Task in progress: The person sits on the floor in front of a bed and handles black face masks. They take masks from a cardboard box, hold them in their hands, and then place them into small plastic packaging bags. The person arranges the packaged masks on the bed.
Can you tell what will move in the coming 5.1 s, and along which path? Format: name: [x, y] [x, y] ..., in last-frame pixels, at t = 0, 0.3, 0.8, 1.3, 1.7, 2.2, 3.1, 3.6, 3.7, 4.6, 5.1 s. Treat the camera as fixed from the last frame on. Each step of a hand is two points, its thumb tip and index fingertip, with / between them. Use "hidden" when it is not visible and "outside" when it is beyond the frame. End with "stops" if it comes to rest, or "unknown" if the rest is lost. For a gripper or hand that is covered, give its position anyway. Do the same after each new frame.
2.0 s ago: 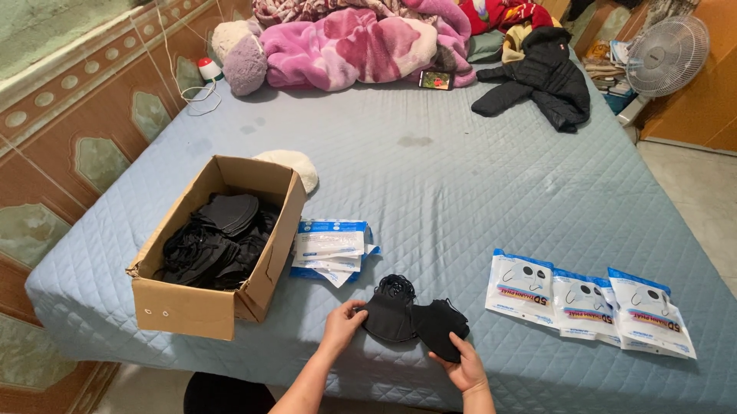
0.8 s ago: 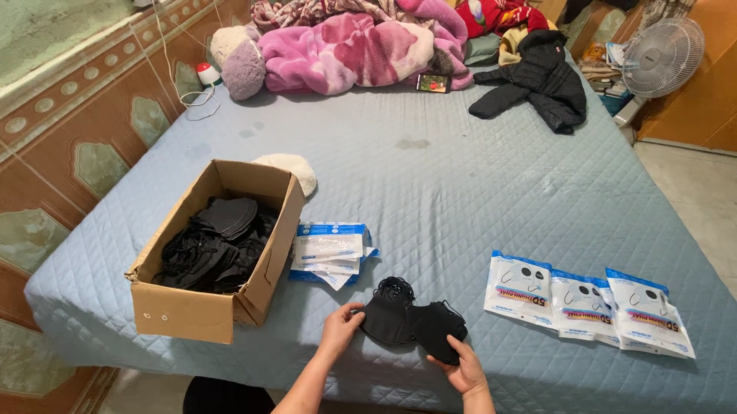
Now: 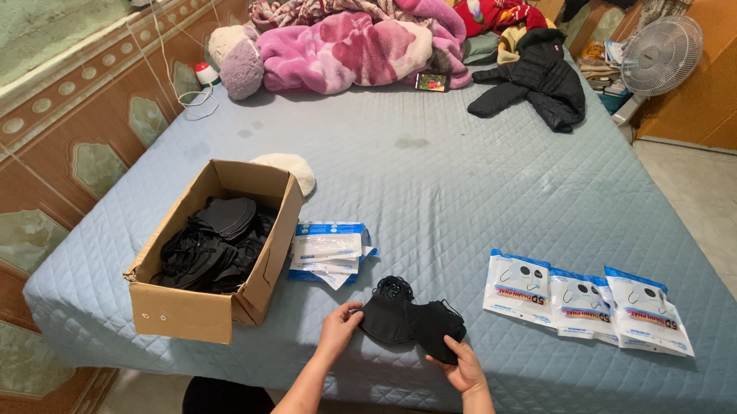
left hand: [361, 313]/[363, 307] [353, 308]/[355, 302] [407, 327]/[403, 308] [391, 309]/[391, 306] [358, 308]/[361, 302] [365, 314]/[366, 306] [364, 315]/[365, 308] [364, 314]/[366, 308] [365, 316]/[366, 307] [377, 339]/[370, 306] [376, 335]/[367, 305]

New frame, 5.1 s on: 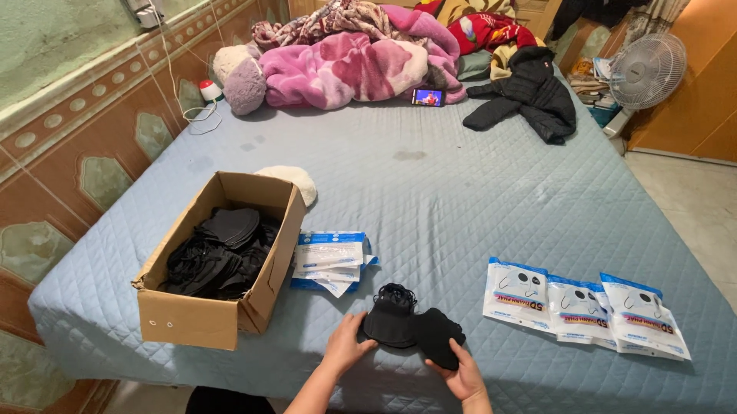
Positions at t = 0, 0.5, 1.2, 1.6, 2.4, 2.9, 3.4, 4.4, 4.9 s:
handful of black face masks: [438, 337] [440, 336] [414, 368] [444, 351] [443, 333] [435, 343] stops
left hand: [376, 342]/[367, 312] [366, 335]/[356, 310] [384, 357]/[385, 346] [371, 336]/[374, 335] [366, 324]/[368, 318] [379, 324]/[380, 315] [402, 340]/[402, 337] [362, 318]/[365, 315] [366, 323]/[369, 317]
right hand: [451, 339]/[440, 333] [448, 341]/[444, 335] [424, 370]/[417, 361] [449, 355]/[444, 350] [453, 340]/[449, 334] [442, 352]/[442, 339] [437, 354]/[436, 340] [459, 341]/[449, 335] [453, 342]/[442, 340]

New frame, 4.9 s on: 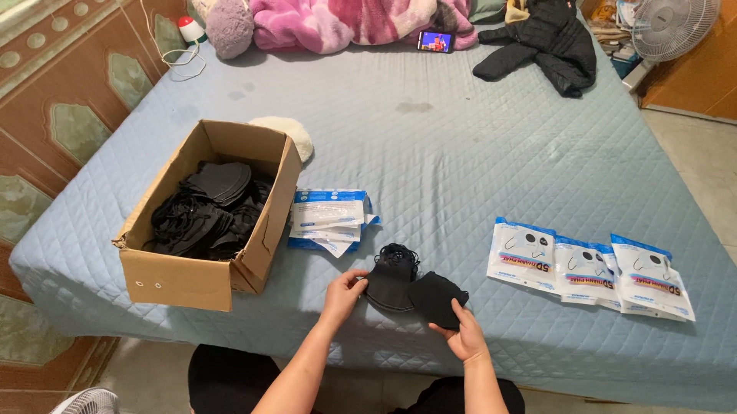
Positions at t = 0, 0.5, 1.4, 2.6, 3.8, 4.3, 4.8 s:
handful of black face masks: [438, 299] [433, 301] [439, 300] [453, 293] [431, 303] [437, 303] [445, 298]
left hand: [366, 280]/[369, 274] [388, 316]/[389, 268] [390, 313]/[381, 265] [369, 279]/[373, 268] [407, 298]/[403, 288] [387, 286]/[394, 281] [364, 278]/[368, 269]
right hand: [453, 299]/[442, 297] [448, 299]/[438, 296] [453, 302]/[444, 296] [462, 299]/[456, 293] [437, 310]/[437, 297] [447, 302]/[441, 294] [459, 299]/[451, 292]

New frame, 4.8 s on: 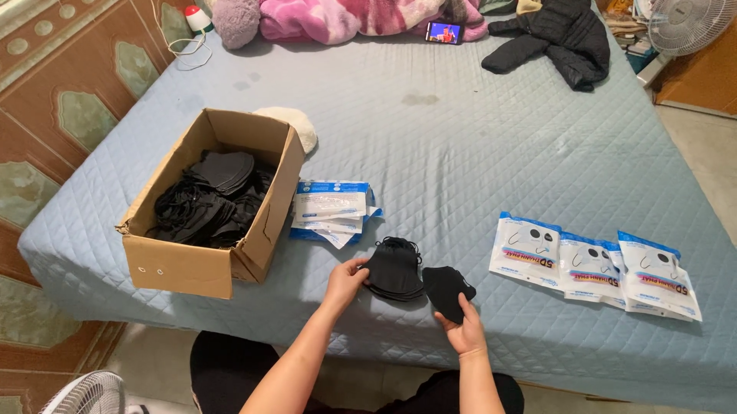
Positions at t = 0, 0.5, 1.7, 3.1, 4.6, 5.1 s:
left hand: [366, 270]/[370, 261] [369, 266]/[363, 249] [400, 283]/[402, 282] [408, 286]/[405, 265] [362, 251]/[369, 257] [389, 290]/[375, 273]
right hand: [460, 294]/[453, 286] [448, 298]/[446, 293] [449, 294]/[438, 295] [451, 297]/[441, 293] [411, 278]/[431, 253] [402, 290]/[420, 283]

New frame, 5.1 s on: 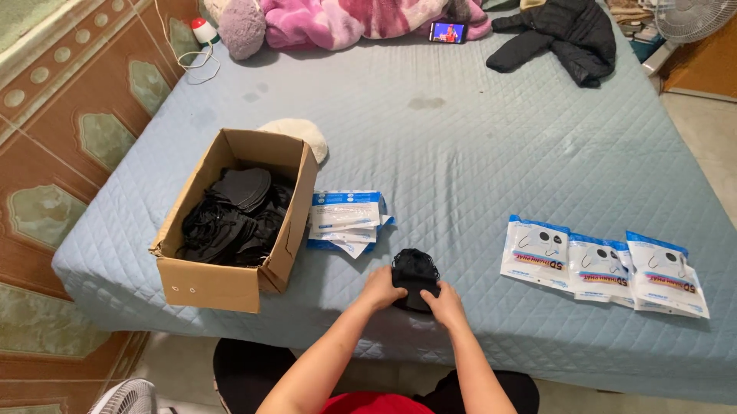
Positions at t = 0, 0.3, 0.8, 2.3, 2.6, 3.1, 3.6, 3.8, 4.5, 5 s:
stack of black face masks: [415, 279] [413, 278] [386, 287] [339, 284] [337, 283] [338, 285] [378, 302] [380, 303] [384, 307] [394, 311]
blue and white plastic mask bag: [347, 210] [347, 210] [347, 210] [346, 207] [351, 191] [449, 211] [429, 263] [419, 276] [421, 280] [420, 270]
left hand: [407, 292]/[393, 275] [402, 292]/[398, 274] [379, 265]/[375, 264] [344, 284]/[343, 271] [343, 283]/[343, 271] [344, 284]/[343, 271] [380, 301]/[376, 285] [383, 300]/[386, 285] [390, 304]/[390, 280] [395, 289]/[399, 292]
right hand: [419, 291]/[436, 283] [420, 296]/[428, 278] [399, 283]/[407, 276] [350, 219]/[350, 211] [366, 203]/[362, 189] [471, 206]/[477, 202] [410, 276]/[413, 280] [404, 294]/[403, 296] [405, 296]/[411, 303] [400, 292]/[399, 296]

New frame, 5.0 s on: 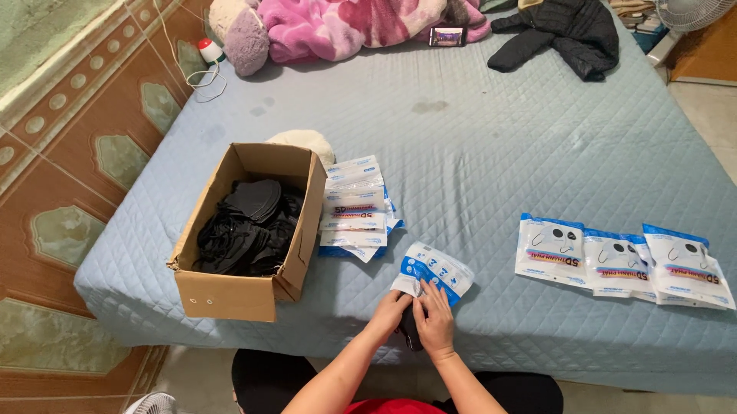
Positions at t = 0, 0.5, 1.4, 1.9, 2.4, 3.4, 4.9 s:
blue and white plastic mask bag: [434, 276] [426, 279] [429, 281] [432, 286] [444, 296] [445, 316] [620, 262]
left hand: [410, 296]/[414, 300] [415, 321]/[413, 311] [422, 307]/[419, 291] [396, 289]/[391, 287] [409, 289]/[398, 272] [406, 293]/[394, 314] [409, 302]/[403, 288]
right hand: [415, 300]/[415, 303] [423, 302]/[423, 304] [422, 313]/[422, 311] [422, 325]/[424, 303] [464, 312]/[464, 293] [478, 311]/[476, 333] [555, 291]/[567, 288]

